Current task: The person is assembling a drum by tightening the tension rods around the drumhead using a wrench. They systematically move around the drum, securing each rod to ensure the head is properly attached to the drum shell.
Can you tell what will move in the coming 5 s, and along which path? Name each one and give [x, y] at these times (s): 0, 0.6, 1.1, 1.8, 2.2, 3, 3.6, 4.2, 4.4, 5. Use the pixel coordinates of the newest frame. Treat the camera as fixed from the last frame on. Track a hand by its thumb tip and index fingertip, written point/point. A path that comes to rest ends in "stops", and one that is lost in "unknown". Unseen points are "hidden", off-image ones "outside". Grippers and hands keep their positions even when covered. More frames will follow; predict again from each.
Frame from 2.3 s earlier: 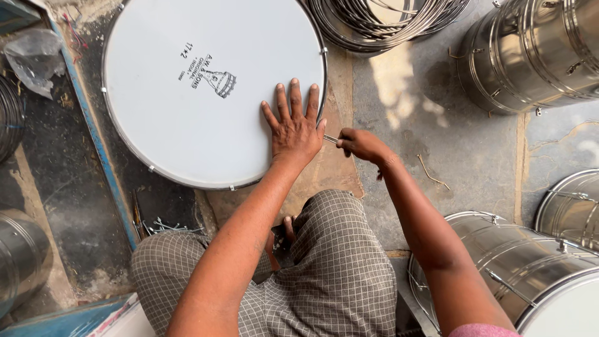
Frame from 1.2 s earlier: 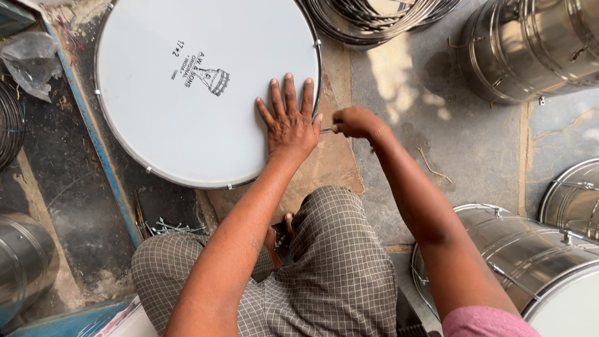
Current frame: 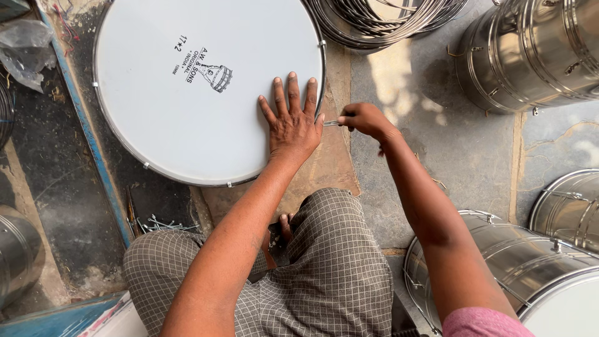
steel drum with white head: [210, 80] [204, 86] [211, 85] [159, 91] [177, 72] [186, 74] [192, 74] [192, 73] [194, 73] [186, 75]
small silver open-end wrench: [338, 123] [365, 156] [307, 145] [331, 110] [306, 154] [327, 120] [317, 160] [320, 143] [329, 102] [328, 151]
left hand: [322, 116]/[310, 79] [239, 101]/[220, 84] [156, 129]/[154, 132] [227, 176]/[227, 177] [319, 99]/[299, 59] [322, 106]/[308, 61] [322, 103]/[311, 60] stops
right hand: [338, 121]/[341, 122] [359, 167]/[361, 157] [295, 152]/[304, 142] [323, 114]/[328, 115] [305, 165]/[310, 165] [319, 128]/[318, 125] [316, 169]/[320, 167] [318, 148]/[319, 152] [323, 113]/[325, 111] [338, 158]/[333, 153]

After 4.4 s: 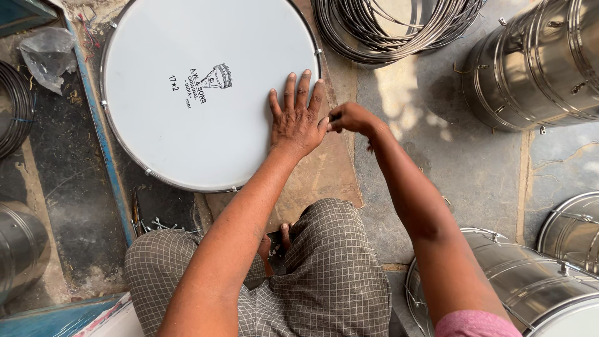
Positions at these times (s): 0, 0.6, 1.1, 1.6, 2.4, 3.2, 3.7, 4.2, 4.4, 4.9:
small silver open-end wrench: [333, 119] [330, 165] [326, 170] [291, 172] [320, 159] [310, 178] [296, 176] [312, 175] [315, 174] [328, 111]
right hand: [327, 129]/[329, 128] [340, 172]/[336, 167] [321, 179]/[323, 175] [287, 177]/[286, 166] [320, 161]/[319, 169] [309, 177]/[312, 175] [295, 169]/[297, 164] [305, 159]/[300, 161] [306, 161]/[302, 162] [330, 123]/[325, 123]

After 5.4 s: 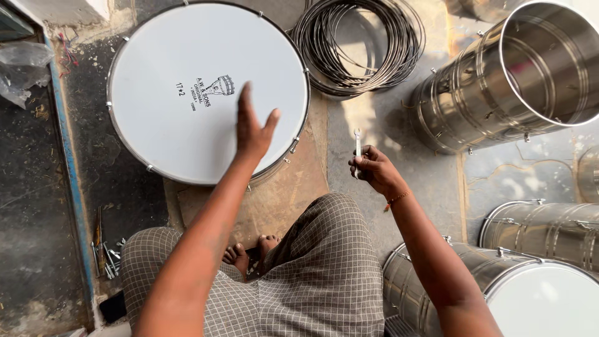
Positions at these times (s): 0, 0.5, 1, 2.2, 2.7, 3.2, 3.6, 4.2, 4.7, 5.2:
steel drum with white head: [208, 94] [231, 100] [226, 84] [206, 90] [216, 90] [217, 90] [214, 88] [210, 88] [211, 90] [213, 91]
small silver open-end wrench: [358, 153] [308, 143] [322, 110] [291, 183] [306, 152] [308, 180] [284, 177] [308, 156] [307, 178] [288, 176]
left hand: [279, 110]/[247, 82] [180, 140]/[147, 132] [196, 144]/[182, 142] [306, 136]/[303, 103] [306, 136]/[305, 104] [311, 126]/[304, 102] [307, 127]/[302, 95] stops
right hand: [357, 156]/[357, 152] [296, 153]/[307, 151] [310, 121]/[321, 117] [289, 177]/[289, 176] [303, 155]/[303, 157] [308, 181]/[309, 182] [284, 169]/[283, 170] [310, 154]/[309, 158] [307, 185]/[308, 181] [287, 172]/[281, 171]

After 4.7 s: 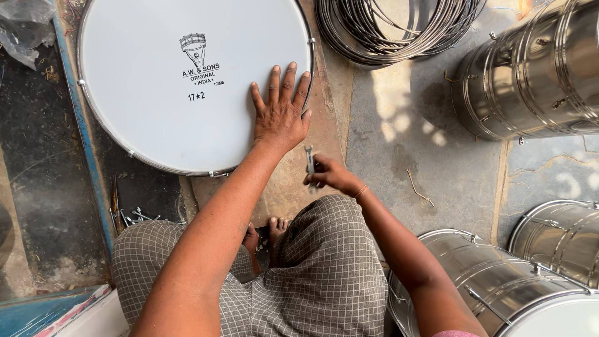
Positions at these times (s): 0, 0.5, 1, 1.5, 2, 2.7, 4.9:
small silver open-end wrench: [311, 168] [289, 166] [318, 142] [279, 166] [312, 136] [279, 168] [312, 106]
right hand: [310, 176]/[311, 172] [288, 163]/[283, 160] [318, 144]/[322, 149] [274, 158]/[271, 156] [310, 140]/[314, 146] [276, 163]/[275, 158] [311, 113]/[315, 111]

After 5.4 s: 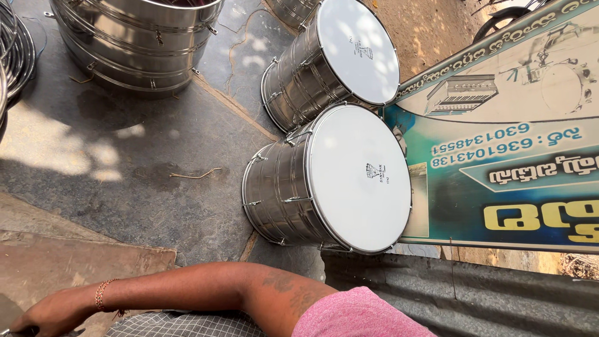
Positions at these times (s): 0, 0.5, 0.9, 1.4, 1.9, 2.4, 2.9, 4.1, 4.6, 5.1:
small silver open-end wrench: [7, 332] [72, 336] outside outside [62, 283] [34, 262] outside outside outside outside
right hand: outside outside/[72, 335] outside outside [59, 289]/[64, 279] [36, 269]/[41, 268] outside outside outside outside

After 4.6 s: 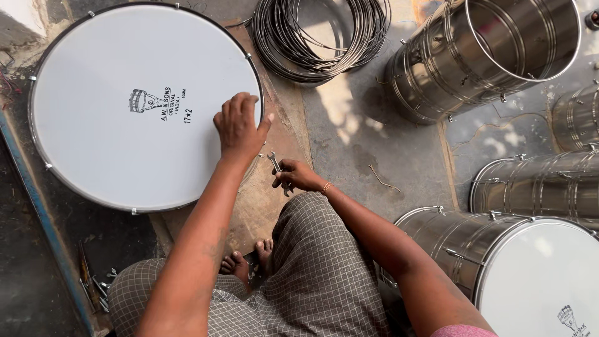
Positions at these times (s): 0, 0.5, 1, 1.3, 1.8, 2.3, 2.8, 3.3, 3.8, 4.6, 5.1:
steel drum with white head: [147, 109] [148, 106] [158, 107] [163, 107] [167, 112] [173, 110] [148, 118] [146, 110] [152, 111] [153, 121] [158, 123]
small silver open-end wrench: [279, 173] [261, 167] [316, 121] [537, 30] [568, 26] outside outside outside outside [395, 150] [328, 228]
left hand: [270, 117]/[253, 99] [282, 108]/[268, 76] [282, 110]/[270, 80] [282, 110]/[270, 80] [285, 116]/[278, 88] [241, 170]/[233, 137] [228, 195]/[218, 163] [229, 191]/[218, 159] [229, 196]/[219, 164] stops
right hand: [279, 174]/[279, 175] [260, 158]/[259, 160] [319, 122]/[325, 121] [526, 29]/[528, 34] [565, 18]/[571, 22] outside outside outside outside [389, 155]/[389, 161] [322, 243]/[327, 246]

